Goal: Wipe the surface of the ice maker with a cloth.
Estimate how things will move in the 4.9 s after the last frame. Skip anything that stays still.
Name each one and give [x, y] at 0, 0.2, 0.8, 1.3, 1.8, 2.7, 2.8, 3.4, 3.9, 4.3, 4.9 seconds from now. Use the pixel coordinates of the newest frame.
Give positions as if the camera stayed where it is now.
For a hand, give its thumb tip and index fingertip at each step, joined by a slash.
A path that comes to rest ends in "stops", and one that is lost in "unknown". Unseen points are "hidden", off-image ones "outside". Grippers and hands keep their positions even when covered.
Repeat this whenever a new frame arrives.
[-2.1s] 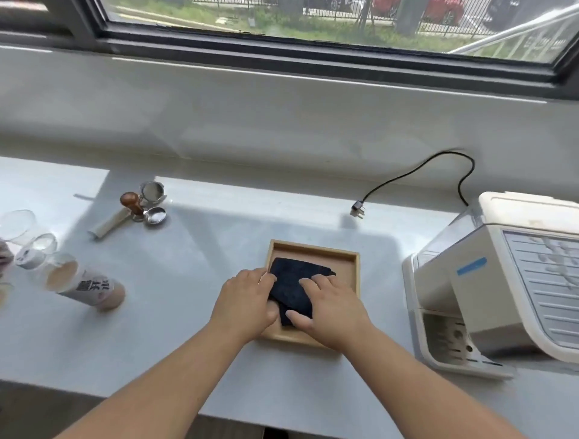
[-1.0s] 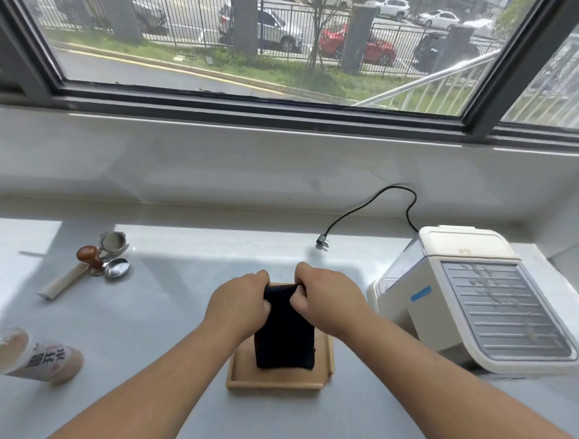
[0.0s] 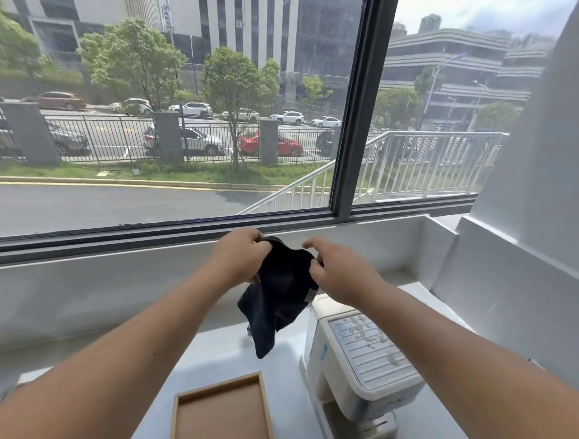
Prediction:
dark navy cloth: [277, 291] [306, 282] [388, 288] [365, 302] [345, 303] [363, 343] [369, 353] [392, 359] [358, 316] [337, 305] [353, 329]
left hand: [265, 246]/[266, 254] [305, 233]/[308, 238] [376, 263]/[348, 246] [369, 321]/[334, 296] [377, 327]/[332, 292] [376, 326]/[338, 303] [375, 325]/[338, 303] [361, 315]/[335, 311] [353, 312]/[342, 302] [355, 310]/[327, 293] [373, 316]/[347, 295]
right hand: [314, 260]/[301, 243] [318, 267]/[311, 248] [384, 253]/[386, 252] [372, 294]/[363, 284] [360, 301]/[348, 286] [370, 343]/[358, 332] [379, 350]/[362, 335] [408, 359]/[384, 343] [364, 312]/[358, 299] [345, 304]/[337, 292] [360, 338]/[354, 334]

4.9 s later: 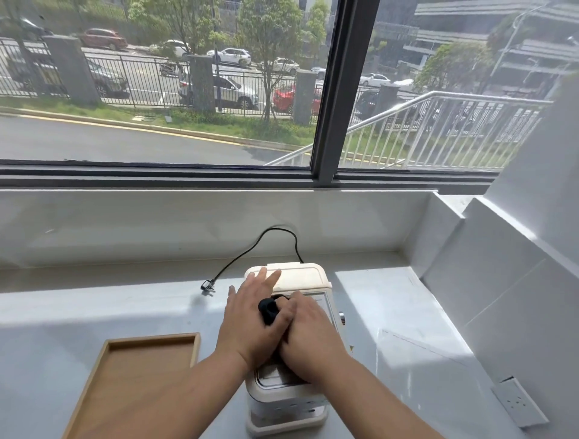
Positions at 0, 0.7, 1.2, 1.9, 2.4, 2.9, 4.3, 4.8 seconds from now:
dark navy cloth: [270, 311] [319, 340] [321, 285] [314, 267] [325, 301] [343, 360] [236, 352] [248, 325]
left hand: [292, 301]/[280, 270] [300, 310]/[294, 283] [314, 331]/[294, 283] [314, 328]/[289, 277] [313, 328]/[288, 278] [313, 329]/[286, 280] [227, 316]/[234, 311] [240, 326]/[244, 301]
right hand: [274, 324]/[269, 317] [336, 346]/[325, 326] [335, 291]/[322, 275] [316, 270]/[313, 259] [330, 305]/[325, 293] [345, 361]/[343, 352] [234, 323]/[233, 297] [273, 317]/[262, 295]

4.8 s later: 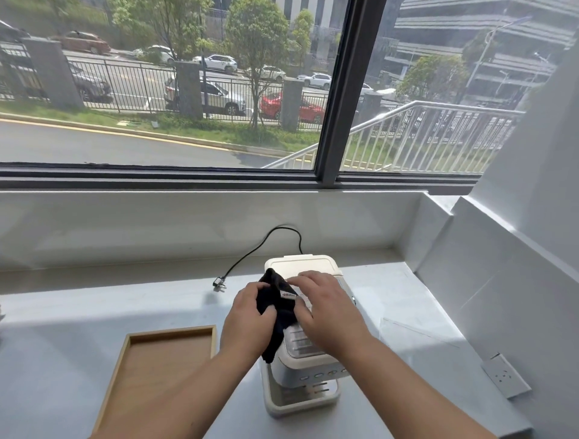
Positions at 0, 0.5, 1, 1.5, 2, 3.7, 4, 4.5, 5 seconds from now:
dark navy cloth: [276, 308] [270, 303] [257, 291] [257, 298] [256, 319] [289, 421] [311, 417] [332, 397] [365, 370]
left hand: [269, 309]/[270, 287] [272, 297]/[264, 283] [257, 283]/[264, 279] [258, 292]/[259, 292] [257, 315]/[256, 312] [285, 431]/[283, 424] [298, 424]/[304, 418] [335, 416]/[338, 417] [424, 410]/[415, 386]
right hand: [301, 298]/[289, 280] [296, 319]/[295, 291] [295, 320]/[296, 292] [296, 322]/[296, 292] [296, 322]/[296, 293] [334, 330]/[330, 316] [368, 386]/[369, 381] [336, 406]/[329, 419] [394, 386]/[371, 370]

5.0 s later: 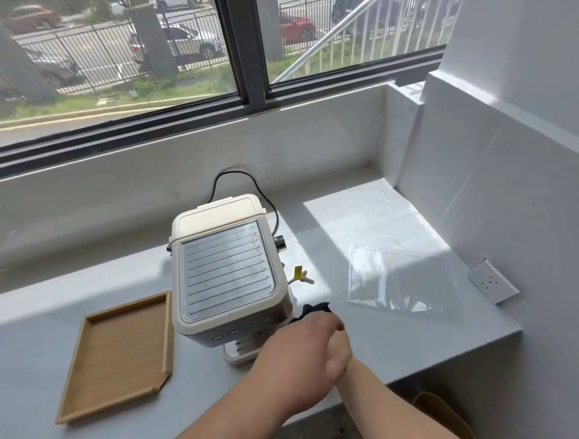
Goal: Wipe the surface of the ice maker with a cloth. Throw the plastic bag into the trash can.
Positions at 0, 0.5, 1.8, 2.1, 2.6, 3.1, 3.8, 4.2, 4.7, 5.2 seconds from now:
dark navy cloth: [314, 310] [304, 320] [283, 246] [282, 232] [265, 203] [229, 209] [216, 248] [221, 264] stops
left hand: [346, 352]/[344, 325] [267, 249]/[241, 208] [263, 256]/[239, 216] [264, 255]/[238, 215] [263, 255]/[237, 216] [240, 245]/[228, 232] [190, 234]/[206, 233] [175, 226]/[187, 205] [161, 232]/[170, 181] [199, 240]/[208, 170]
right hand: [344, 321]/[322, 308] [308, 319]/[302, 316] [279, 244]/[274, 240] [278, 237]/[272, 227] [277, 216]/[272, 213] [240, 221]/[224, 221] [193, 275]/[175, 273] [179, 230]/[199, 217] [174, 234]/[212, 177] [209, 239]/[256, 176]

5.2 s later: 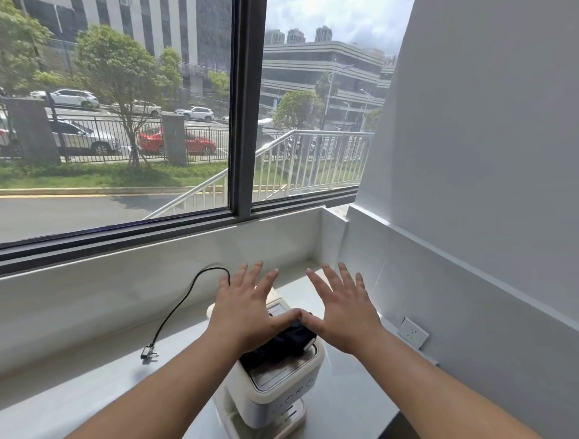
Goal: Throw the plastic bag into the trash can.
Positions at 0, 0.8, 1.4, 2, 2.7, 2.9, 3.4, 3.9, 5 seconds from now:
clear plastic bag: [362, 340] [362, 340] [362, 340] [362, 340] [362, 340] [362, 340] [360, 340] [390, 333] [421, 332]
left hand: [299, 309]/[275, 265] [380, 309]/[351, 271] [405, 324]/[376, 292] [390, 346]/[360, 323] [374, 363]/[364, 349] [375, 368]/[365, 353] [372, 368]/[365, 358] [374, 336]/[373, 341] [418, 316]/[422, 318]
right hand: [298, 309]/[311, 268] [379, 305]/[385, 272] [403, 323]/[407, 295] [387, 347]/[386, 323] [380, 362]/[376, 351] [386, 366]/[378, 358] [392, 364]/[388, 363] [405, 341]/[410, 315] [445, 332]/[424, 339]

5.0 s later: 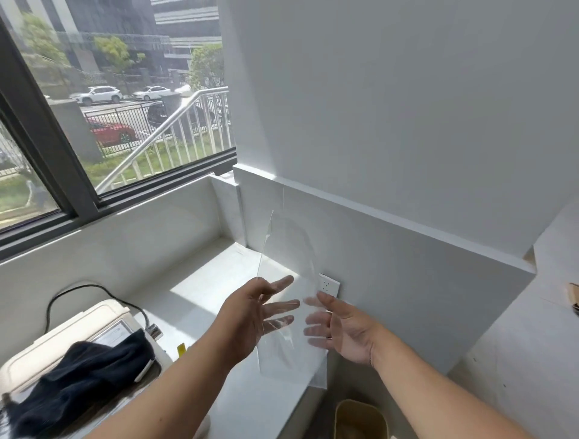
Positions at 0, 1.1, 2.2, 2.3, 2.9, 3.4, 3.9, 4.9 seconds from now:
clear plastic bag: [289, 303] [363, 353] [435, 367] [437, 366] [426, 366] [400, 364] [385, 367] [360, 385]
left hand: [274, 290]/[278, 292] [310, 326]/[322, 312] [401, 322]/[419, 315] [405, 324]/[423, 326] [406, 340]/[418, 347] [391, 366]/[384, 333] [355, 364]/[347, 328] [339, 374]/[332, 339]
right hand: [312, 296]/[303, 306] [410, 354]/[391, 335] [483, 378]/[462, 368] [479, 384]/[460, 378] [425, 387]/[412, 369] [401, 398]/[397, 372] [383, 396]/[384, 376] [353, 412]/[364, 414]

